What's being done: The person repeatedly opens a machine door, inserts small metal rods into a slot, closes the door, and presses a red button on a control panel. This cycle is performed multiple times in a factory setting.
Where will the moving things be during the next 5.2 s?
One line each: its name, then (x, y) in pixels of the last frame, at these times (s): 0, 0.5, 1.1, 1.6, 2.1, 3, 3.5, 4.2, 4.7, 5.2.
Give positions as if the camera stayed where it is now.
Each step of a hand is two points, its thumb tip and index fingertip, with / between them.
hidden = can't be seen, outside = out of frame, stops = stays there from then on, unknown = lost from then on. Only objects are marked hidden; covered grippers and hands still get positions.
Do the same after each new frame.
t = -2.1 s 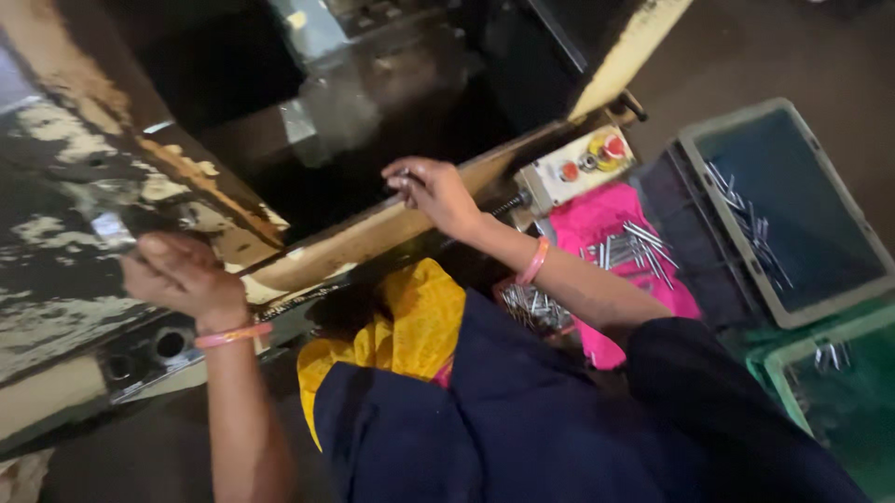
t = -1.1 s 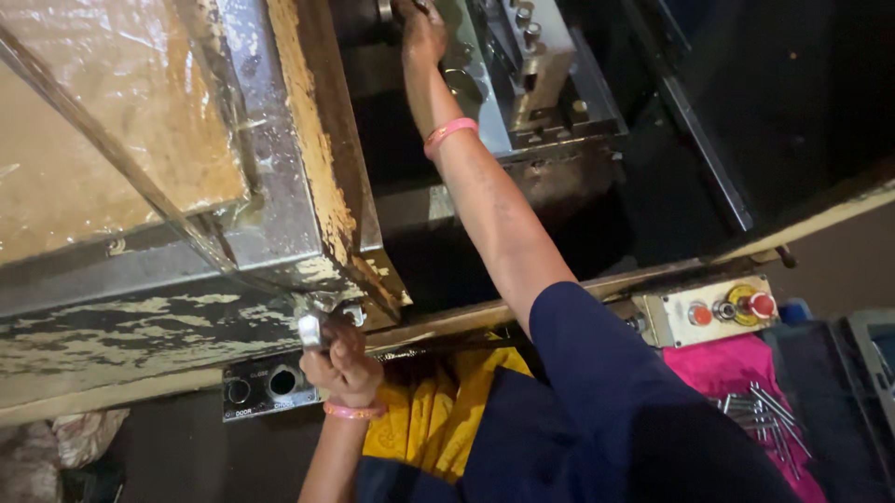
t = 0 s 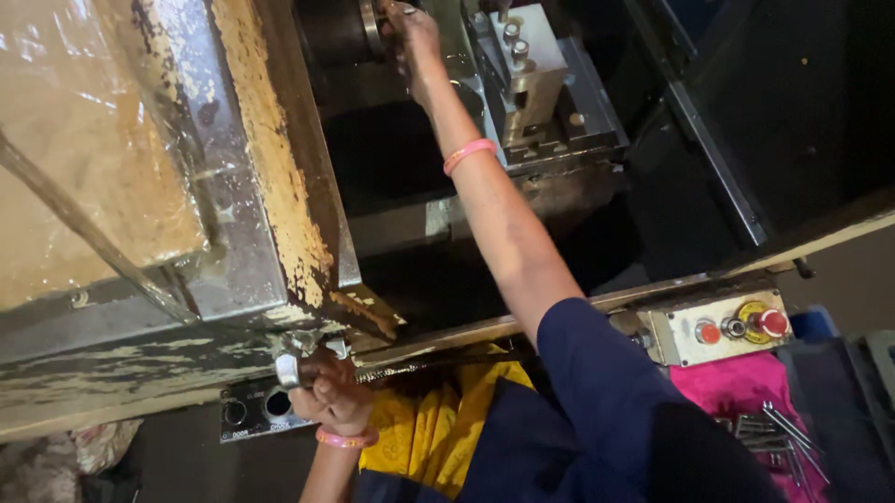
sliding machine door with peeling cream paint: (161, 238) (121, 283) (135, 268) (135, 268) (135, 268) (135, 268) (330, 298) (422, 256) (458, 219) (461, 184)
small metal rod: (400, 10) hidden hidden hidden hidden (513, 218) hidden hidden hidden hidden
left hand: (319, 386)/(335, 364) (352, 379)/(351, 365) (235, 411)/(217, 424) (238, 413)/(252, 420) (254, 421)/(251, 420) (352, 374)/(330, 352) (352, 365)/(285, 347) (609, 361)/(577, 305) (791, 337)/(767, 251) (262, 259)/(189, 207)
right hand: (403, 7)/(394, 10) (398, 35)/(400, 10) (409, 9)/(396, 31) (396, 20)/(384, 26) (399, 23)/(390, 28) (515, 223)/(507, 218) outside (737, 394)/(727, 379) (730, 385)/(728, 373) (711, 186)/(841, 88)

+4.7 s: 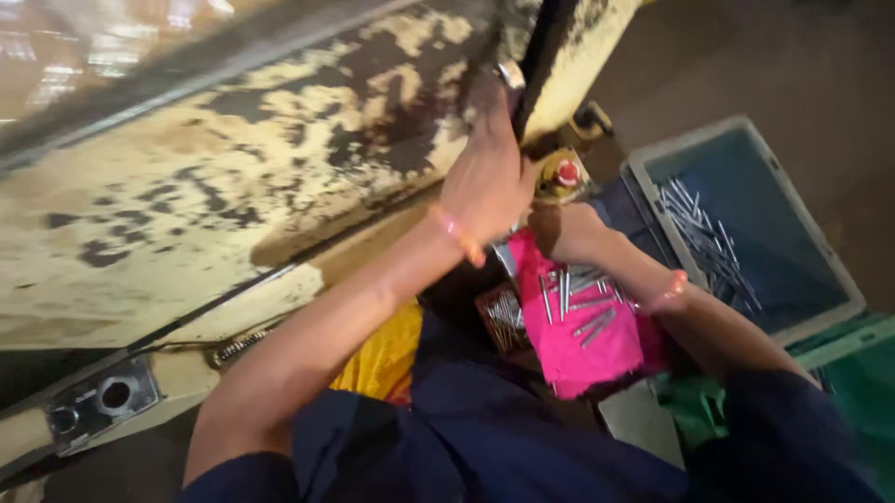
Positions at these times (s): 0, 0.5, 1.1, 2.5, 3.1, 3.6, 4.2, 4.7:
sliding machine door with peeling cream paint: (259, 154) (239, 118) stops
left hand: (522, 156)/(484, 86) outside outside outside outside outside outside outside
right hand: (534, 232)/(532, 223) (350, 5)/outside (351, 21)/outside (347, 16)/outside stops

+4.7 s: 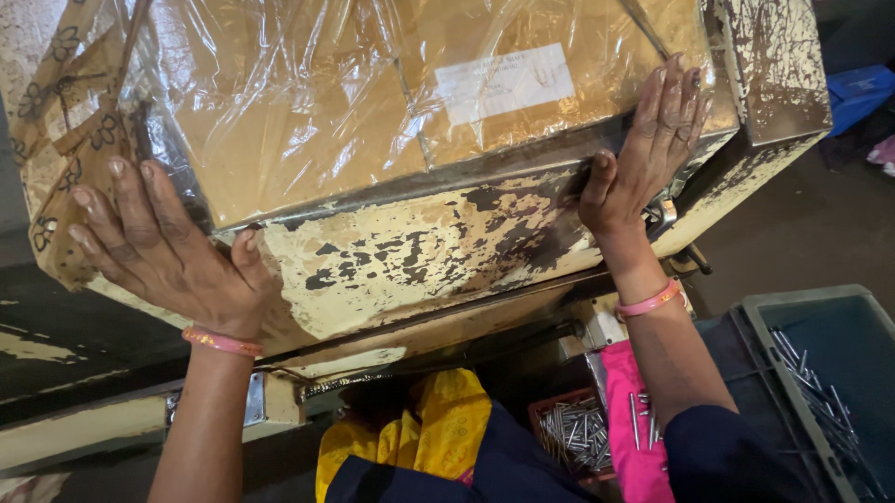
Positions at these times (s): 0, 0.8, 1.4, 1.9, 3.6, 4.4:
sliding machine door with peeling cream paint: (410, 182) (410, 182) (410, 182) (410, 182) (410, 182) (488, 234)
left hand: (235, 232)/(153, 166) (237, 232)/(153, 167) (233, 227)/(149, 162) (229, 226)/(162, 179) (460, 256)/(455, 227) (676, 217)/(660, 203)
right hand: (611, 151)/(659, 69) (608, 149)/(660, 67) (612, 148)/(660, 64) (608, 139)/(659, 59) (654, 332)/(659, 331) (663, 372)/(669, 371)

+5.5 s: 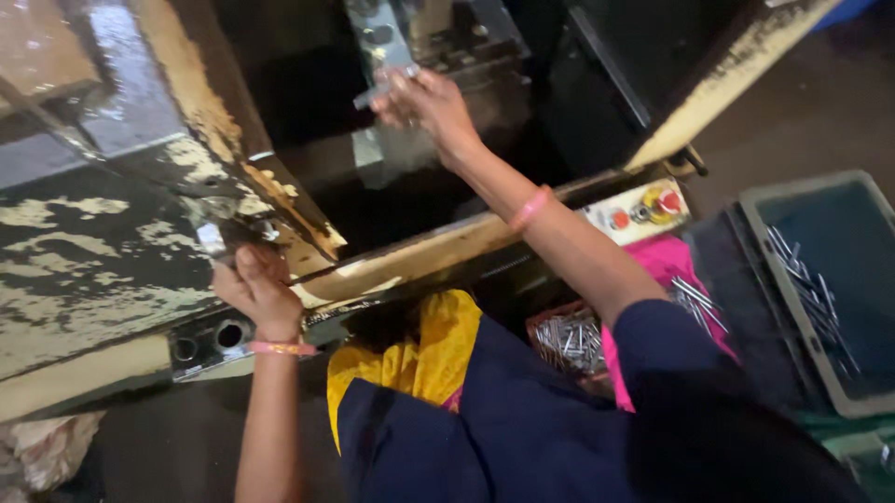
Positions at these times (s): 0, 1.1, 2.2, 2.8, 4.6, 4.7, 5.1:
sliding machine door with peeling cream paint: (119, 189) (65, 170) (61, 172) (52, 159) (13, 170) stops
small metal rod: (385, 88) hidden (302, 15) (308, 20) hidden hidden hidden
left hand: (241, 253)/(266, 270) (267, 321)/(272, 299) (247, 324)/(258, 303) (259, 316)/(273, 296) (177, 373)/(206, 377) (179, 371)/(201, 387) (187, 364)/(177, 367)
right hand: (400, 80)/(385, 78) outside outside outside outside outside outside

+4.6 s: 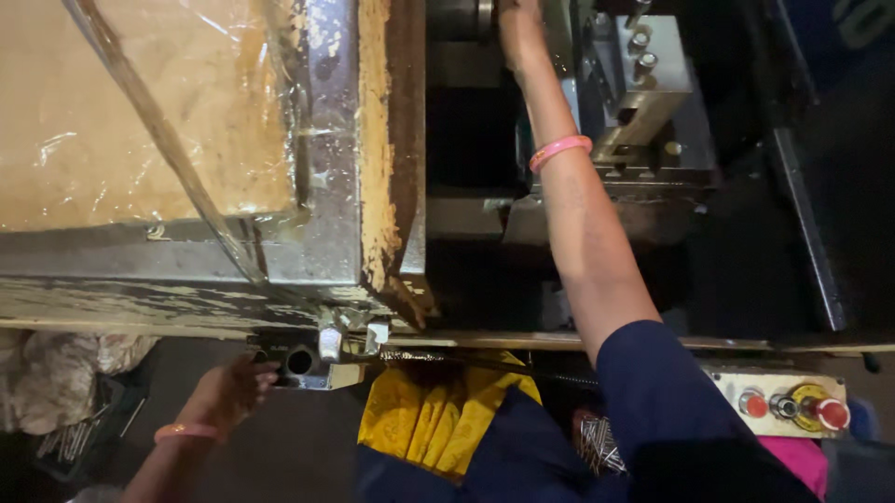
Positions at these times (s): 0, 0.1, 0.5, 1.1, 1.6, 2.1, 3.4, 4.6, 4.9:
sliding machine door with peeling cream paint: (196, 210) (196, 210) (196, 210) (196, 210) (273, 220) (301, 252) (361, 302) (559, 300) (567, 276)
small metal rod: hidden hidden hidden (541, 146) (636, 247) (668, 269) outside hidden hidden
left hand: (247, 354)/(270, 367) (249, 352)/(262, 375) (261, 359)/(250, 354) (353, 366)/(339, 331) (381, 370)/(391, 326) (366, 359)/(367, 325) (430, 357)/(395, 311) (802, 444)/(840, 359) (477, 363)/(465, 310)
right hand: outside (504, 2)/outside outside/(489, 1) (534, 104)/(521, 99) (641, 244)/(622, 196) (667, 256)/(675, 232) outside (716, 466)/(729, 433) (777, 436)/(782, 424)

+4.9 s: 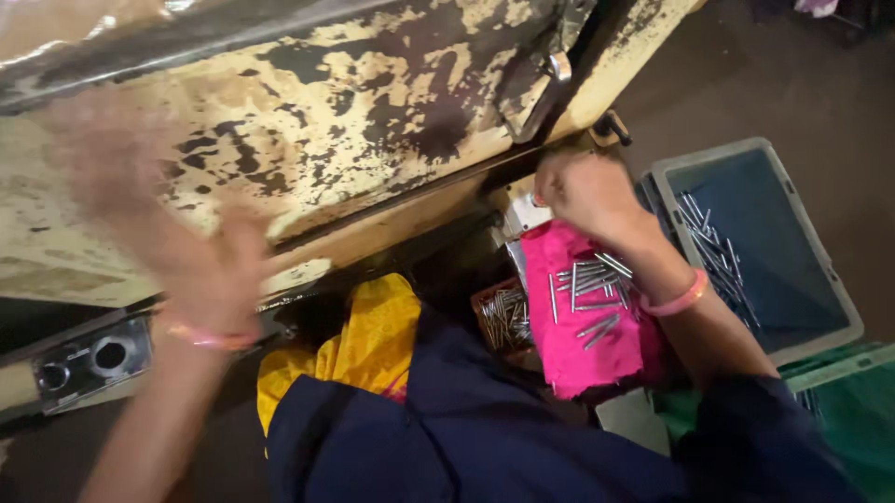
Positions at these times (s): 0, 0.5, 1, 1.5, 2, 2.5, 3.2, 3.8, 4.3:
left hand: (216, 194)/(171, 145) (9, 163)/(19, 169) (18, 172)/outside (20, 168)/outside (33, 190)/outside (30, 187)/outside (22, 187)/outside (16, 175)/outside (34, 182)/outside
right hand: (537, 184)/(540, 177) outside outside outside outside outside outside outside outside

